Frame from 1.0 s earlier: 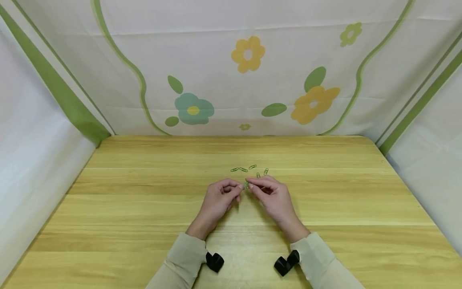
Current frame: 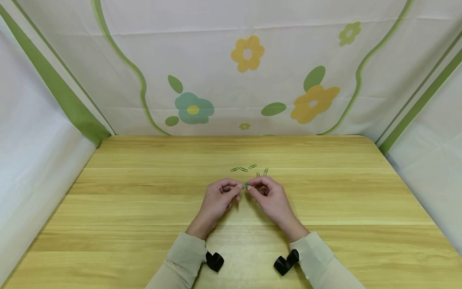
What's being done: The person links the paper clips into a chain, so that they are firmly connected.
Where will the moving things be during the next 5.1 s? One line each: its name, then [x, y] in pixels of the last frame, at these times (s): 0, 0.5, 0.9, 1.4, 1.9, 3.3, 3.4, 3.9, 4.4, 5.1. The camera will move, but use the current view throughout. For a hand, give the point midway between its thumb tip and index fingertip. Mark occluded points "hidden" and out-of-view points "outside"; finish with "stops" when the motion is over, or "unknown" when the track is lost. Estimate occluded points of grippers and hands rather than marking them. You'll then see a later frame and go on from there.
green paper clip chain: [240, 189] [241, 186] [237, 191] [236, 197] [223, 194] [227, 190] [227, 191] [235, 189] [237, 188] [235, 185]
green paper clip: hidden hidden hidden [252, 183] [252, 183] [250, 178] [247, 180] [244, 181] stops
left hand: [242, 188] [241, 187] [241, 185] [245, 189] [221, 170] [234, 184] [234, 184] [237, 186] [239, 187] [236, 184]
right hand: [247, 188] [252, 183] [252, 184] [260, 179] [260, 181] [252, 182] [249, 183] stops

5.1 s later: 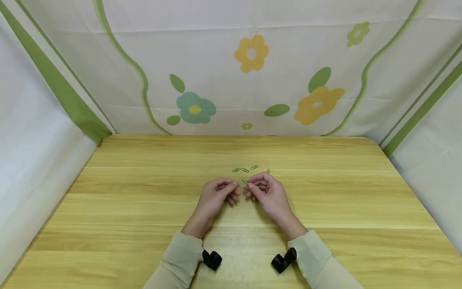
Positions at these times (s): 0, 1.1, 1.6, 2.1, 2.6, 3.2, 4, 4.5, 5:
green paper clip chain: [237, 187] [241, 186] [241, 189] [227, 194] stops
right hand: [249, 185] [251, 183] [252, 184] [268, 178] [262, 180] [261, 182] [262, 183] [262, 182] [255, 178]

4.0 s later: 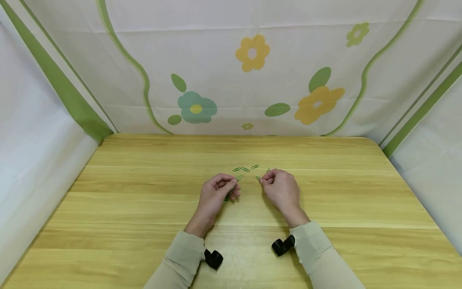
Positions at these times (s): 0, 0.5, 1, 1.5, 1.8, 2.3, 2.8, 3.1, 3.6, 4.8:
green paper clip chain: [229, 194] [229, 194] [229, 194] [230, 194] [231, 194] [230, 194] [227, 194] [227, 194] [232, 189] [239, 187]
green paper clip: [258, 179] [259, 178] [254, 173] [246, 178] [244, 179] [244, 179] [242, 182] [243, 180] [246, 177] [245, 182]
right hand: [263, 182] [262, 181] [256, 177] [248, 180] [247, 181] [247, 182] [245, 185] [247, 183] [252, 176] [254, 176]

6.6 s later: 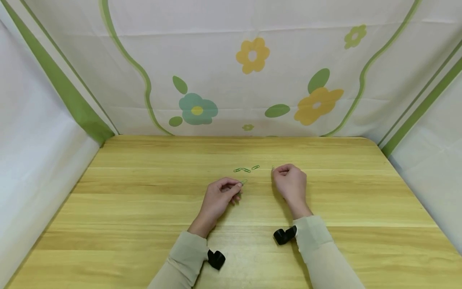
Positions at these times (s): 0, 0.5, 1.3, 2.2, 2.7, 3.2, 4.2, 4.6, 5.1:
green paper clip chain: [240, 185] [240, 186] [236, 183] [244, 182] [244, 183] [242, 184] [238, 194] [245, 188] [185, 170]
green paper clip: [273, 170] [271, 170] [274, 167] [255, 170] [253, 171] [250, 173] [255, 177] [255, 179] hidden
left hand: [242, 186] [241, 187] [235, 177] [246, 174] [247, 176] [246, 176] [248, 180] [253, 182] [183, 151]
right hand: [276, 172] [273, 173] [274, 170] [258, 174] [254, 176] [253, 179] [261, 179] [261, 177] [262, 167]

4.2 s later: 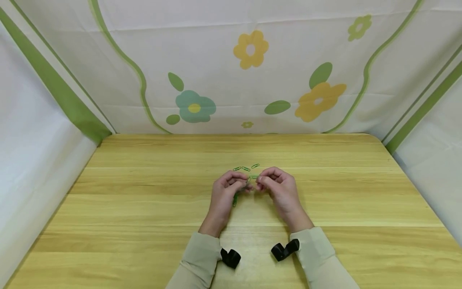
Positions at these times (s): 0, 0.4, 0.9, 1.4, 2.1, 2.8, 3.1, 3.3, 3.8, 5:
green paper clip chain: [237, 194] [245, 188] [182, 170] [188, 181] [190, 182] [195, 182] [196, 183] [198, 183] [200, 184] [202, 185]
green paper clip: [255, 165] [255, 165] [255, 165] [254, 166] [256, 167] [258, 171] [255, 172] [254, 174] [250, 176] [246, 181]
left hand: [248, 180] [252, 182] [179, 151] [223, 173] [228, 173] [233, 175] [235, 175] [236, 176] [239, 179] [241, 182]
right hand: [260, 179] [261, 177] [262, 166] [256, 167] [259, 170] [262, 172] [259, 172] [257, 172] [254, 175] [248, 181]

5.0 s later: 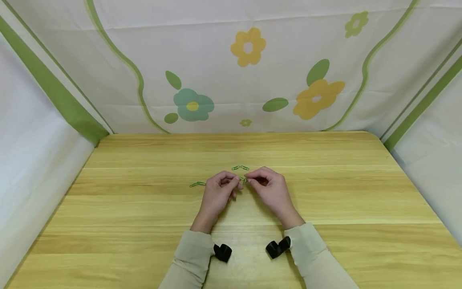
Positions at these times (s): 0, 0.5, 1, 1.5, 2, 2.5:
green paper clip chain: [201, 184] [201, 183] [200, 182] [199, 183] [204, 184] [219, 186]
left hand: [240, 180] [240, 178] [237, 175] [238, 175] [246, 182] [209, 160]
right hand: [247, 179] [246, 179] [245, 179] [249, 176] [249, 174] [248, 169]

